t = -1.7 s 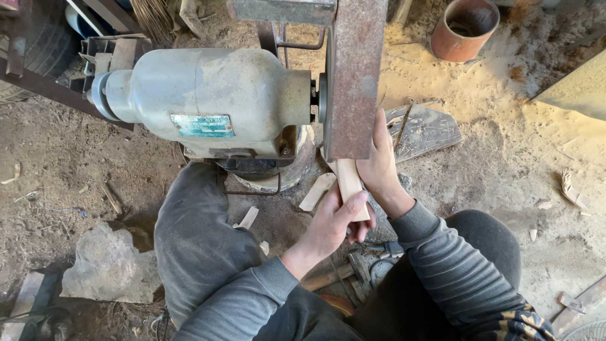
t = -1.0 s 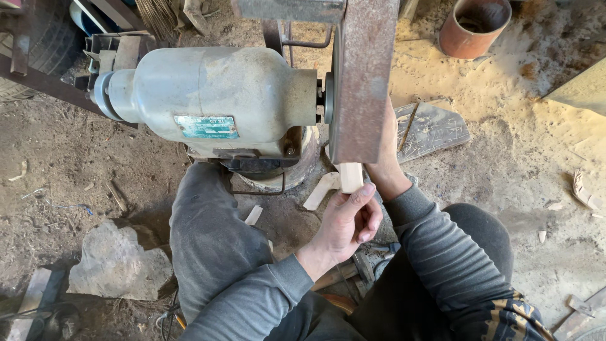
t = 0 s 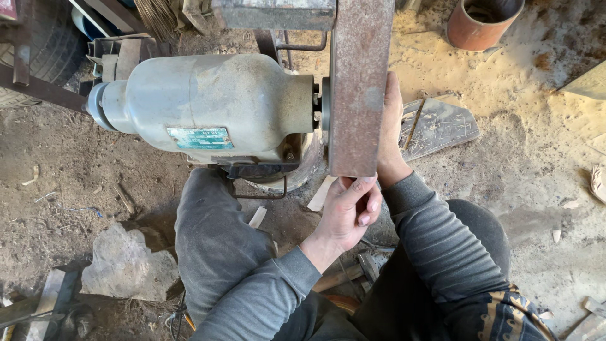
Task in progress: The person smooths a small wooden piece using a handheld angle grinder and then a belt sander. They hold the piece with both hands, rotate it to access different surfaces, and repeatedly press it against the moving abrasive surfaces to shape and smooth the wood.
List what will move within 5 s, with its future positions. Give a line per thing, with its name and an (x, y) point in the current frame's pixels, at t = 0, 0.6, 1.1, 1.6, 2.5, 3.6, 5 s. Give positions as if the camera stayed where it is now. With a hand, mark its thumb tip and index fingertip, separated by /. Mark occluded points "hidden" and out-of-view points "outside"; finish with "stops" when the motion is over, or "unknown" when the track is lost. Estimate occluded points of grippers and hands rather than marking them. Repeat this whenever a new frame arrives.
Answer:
curved pale wooden handle piece: hidden hidden hidden (350, 171) (438, 246) (398, 198) (392, 169)
left hand: (368, 173)/(369, 196) (368, 174)/(369, 185) (365, 173)/(369, 187) (353, 174)/(364, 193) (441, 311)/(428, 281) (390, 230)/(375, 213) (405, 219)/(397, 201)
right hand: (365, 87)/(368, 87) (359, 84)/(370, 80) (364, 80)/(369, 77) (350, 102)/(363, 78) (491, 203)/(461, 180) (444, 180)/(410, 156) (382, 185)/(386, 170)

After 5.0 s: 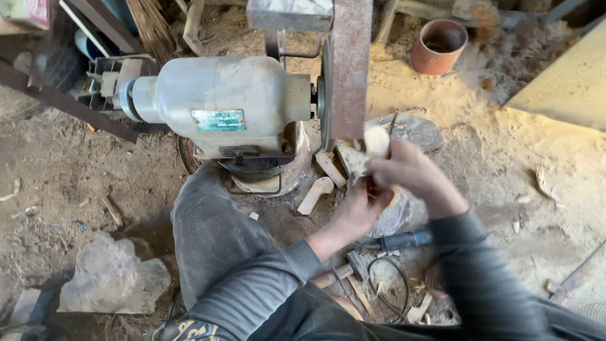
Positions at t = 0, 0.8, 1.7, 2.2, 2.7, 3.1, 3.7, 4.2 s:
curved pale wooden handle piece: (377, 152) (364, 126) (362, 112) (357, 105) (357, 102) (356, 102) (360, 98) (355, 101)
left hand: (391, 193)/(383, 181) (375, 124)/(376, 113) (369, 108)/(382, 114) (366, 100)/(382, 104) (366, 98)/(376, 95) (363, 100)/(373, 99) (364, 101)/(374, 107) (362, 102)/(372, 100)
right hand: (369, 165)/(372, 154) (373, 144)/(377, 141) (367, 133)/(378, 136) (364, 125)/(378, 124) (366, 125)/(375, 119) (365, 123)/(375, 113) (364, 117)/(377, 118) (366, 123)/(378, 114)

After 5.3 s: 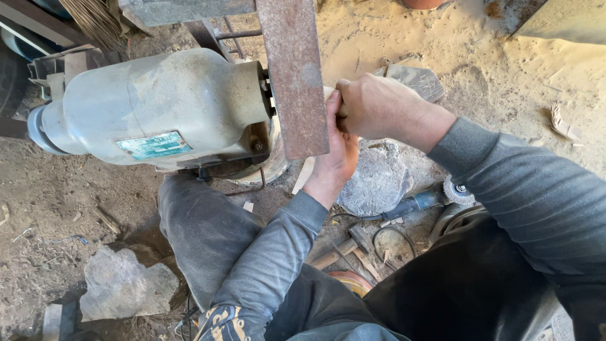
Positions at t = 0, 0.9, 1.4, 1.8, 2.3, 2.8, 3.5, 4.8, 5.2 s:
curved pale wooden handle piece: (328, 93) (329, 102) (331, 97) (326, 98) (327, 102) (328, 105) (332, 97) (354, 195) (348, 196)
left hand: (333, 99)/(344, 89) (330, 113)/(347, 106) (334, 109)/(341, 103) (336, 105)/(342, 93) (340, 106)/(344, 92) (338, 109)/(345, 97) (333, 110)/(338, 106) (369, 215)/(344, 192) (364, 206)/(356, 178)
right hand: (341, 120)/(352, 105) (336, 125)/(351, 122) (338, 123)/(353, 115) (340, 126)/(346, 108) (347, 127)/(336, 102) (347, 132)/(341, 108) (334, 123)/(352, 116) (372, 199)/(366, 164) (358, 194)/(353, 156)

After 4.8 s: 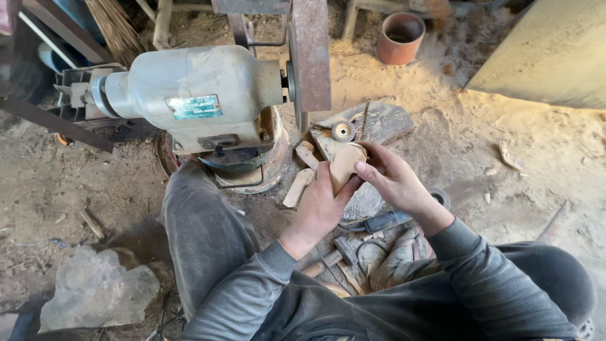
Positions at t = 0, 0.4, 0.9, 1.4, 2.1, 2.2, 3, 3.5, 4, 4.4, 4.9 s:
curved pale wooden handle piece: (346, 167) (341, 166) (327, 150) (320, 147) (321, 155) (320, 154) (325, 160) (323, 159) (319, 160) (337, 156) (355, 163)
left hand: (358, 178)/(338, 166) (354, 170)/(348, 155) (337, 167)/(325, 157) (329, 159)/(318, 149) (333, 162)/(328, 155) (335, 162)/(330, 158) (338, 166)/(339, 160) (336, 166)/(341, 166) (329, 170)/(335, 175) (347, 178)/(325, 168) (362, 194)/(337, 164)
right hand: (360, 166)/(355, 146) (350, 160)/(345, 136) (338, 151)/(332, 125) (331, 141)/(329, 127) (322, 134)/(320, 124) (321, 133)/(320, 125) (320, 131)/(317, 121) (318, 127)/(317, 109) (320, 126)/(319, 116) (361, 144)/(348, 134) (386, 146)/(367, 129)

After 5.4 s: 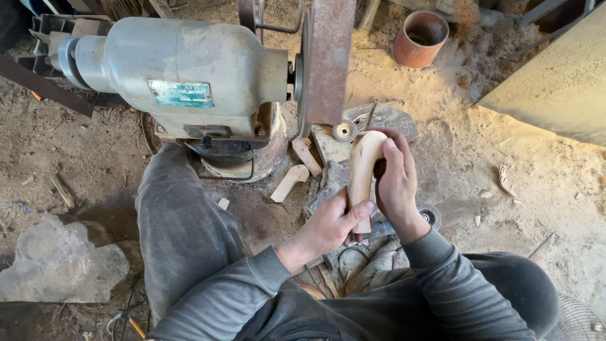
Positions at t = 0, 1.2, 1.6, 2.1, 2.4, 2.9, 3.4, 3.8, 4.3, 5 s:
curved pale wooden handle piece: (362, 173) (318, 154) (320, 151) (320, 149) (320, 146) (341, 167) (369, 169) (375, 174) (363, 172) (330, 165)
left hand: (370, 203)/(368, 205) (335, 169)/(335, 189) (334, 158)/(333, 168) (331, 145)/(334, 164) (321, 154)/(332, 169) (358, 208)/(367, 207) (374, 215)/(361, 194) (369, 215)/(356, 197) (358, 210)/(347, 190) (343, 199)/(344, 183)
right hand: (392, 143)/(373, 131) (311, 111)/(319, 93) (337, 89)/(326, 86) (341, 80)/(326, 79) (316, 105)/(329, 80) (348, 118)/(330, 118) (398, 139)/(374, 114) (405, 151)/(380, 123) (388, 154)/(370, 125) (338, 134)/(335, 129)

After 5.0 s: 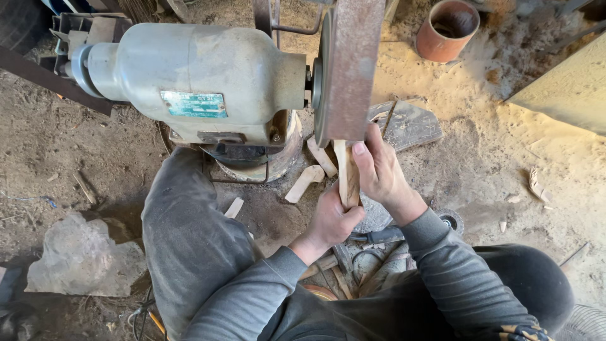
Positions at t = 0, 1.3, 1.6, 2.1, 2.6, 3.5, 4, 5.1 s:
left hand: (360, 207)/(361, 190) (355, 199)/(356, 197) (355, 196)/(354, 193) (351, 192)/(352, 187) (350, 187)/(351, 181) (357, 185)/(355, 177) (358, 181)/(354, 191) (360, 160)/(352, 181)
right hand: (357, 141)/(353, 134) (345, 130)/(342, 126) (336, 133)/(342, 127) (332, 134)/(340, 129) (330, 134)/(339, 121) (331, 125)/(337, 110) (333, 120)/(336, 113) (333, 103)/(341, 90)

